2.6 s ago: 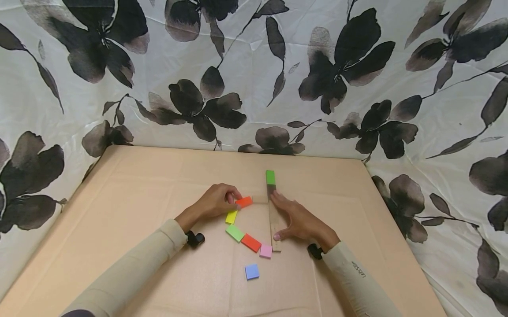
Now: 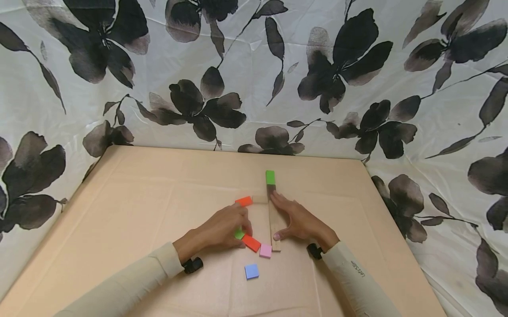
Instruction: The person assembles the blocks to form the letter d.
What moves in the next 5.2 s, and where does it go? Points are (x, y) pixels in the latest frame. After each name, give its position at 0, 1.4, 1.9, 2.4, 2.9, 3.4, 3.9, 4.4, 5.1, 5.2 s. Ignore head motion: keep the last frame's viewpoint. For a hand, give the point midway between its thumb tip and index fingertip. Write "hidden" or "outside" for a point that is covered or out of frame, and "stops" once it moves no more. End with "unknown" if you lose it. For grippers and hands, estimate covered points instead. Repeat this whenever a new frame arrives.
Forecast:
left hand: (246, 244) (243, 245) (248, 246) (262, 254) (262, 253) (261, 252) (259, 249) (259, 251) (250, 269) (249, 275)

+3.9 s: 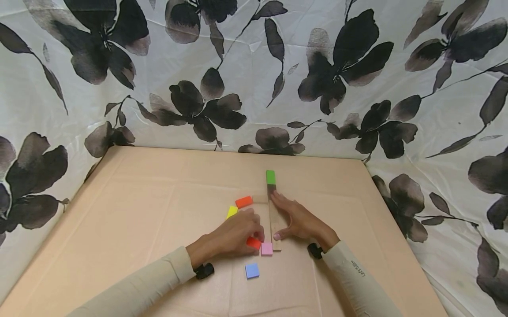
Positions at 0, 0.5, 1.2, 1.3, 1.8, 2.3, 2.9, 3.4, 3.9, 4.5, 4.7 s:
blue square block: (252, 271) (252, 271) (252, 271) (252, 270) (263, 277) (278, 271) (281, 262) (280, 259) stops
left hand: (259, 249) (260, 250) (251, 269) (250, 274) (260, 282) (276, 275) (280, 265) (278, 262) (278, 262) (256, 238) (251, 235)

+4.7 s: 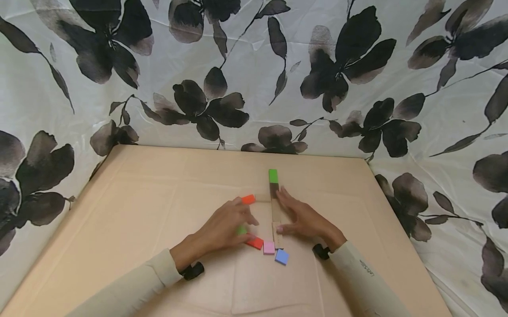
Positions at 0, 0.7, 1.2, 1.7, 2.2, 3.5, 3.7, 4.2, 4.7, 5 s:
left hand: (254, 233) (268, 235) (270, 235) (271, 230) (271, 237) (266, 194) (267, 194) (270, 189) (268, 190) (265, 211)
right hand: (276, 212) (281, 222) stops

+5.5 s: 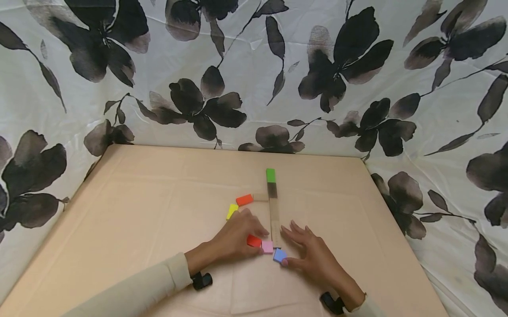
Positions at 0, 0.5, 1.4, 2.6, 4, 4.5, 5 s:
left hand: (263, 244) (264, 248) (258, 245) (254, 242) (242, 238) stops
right hand: (280, 246) (279, 247) (274, 242) (269, 224) (251, 228) (251, 242) (250, 242)

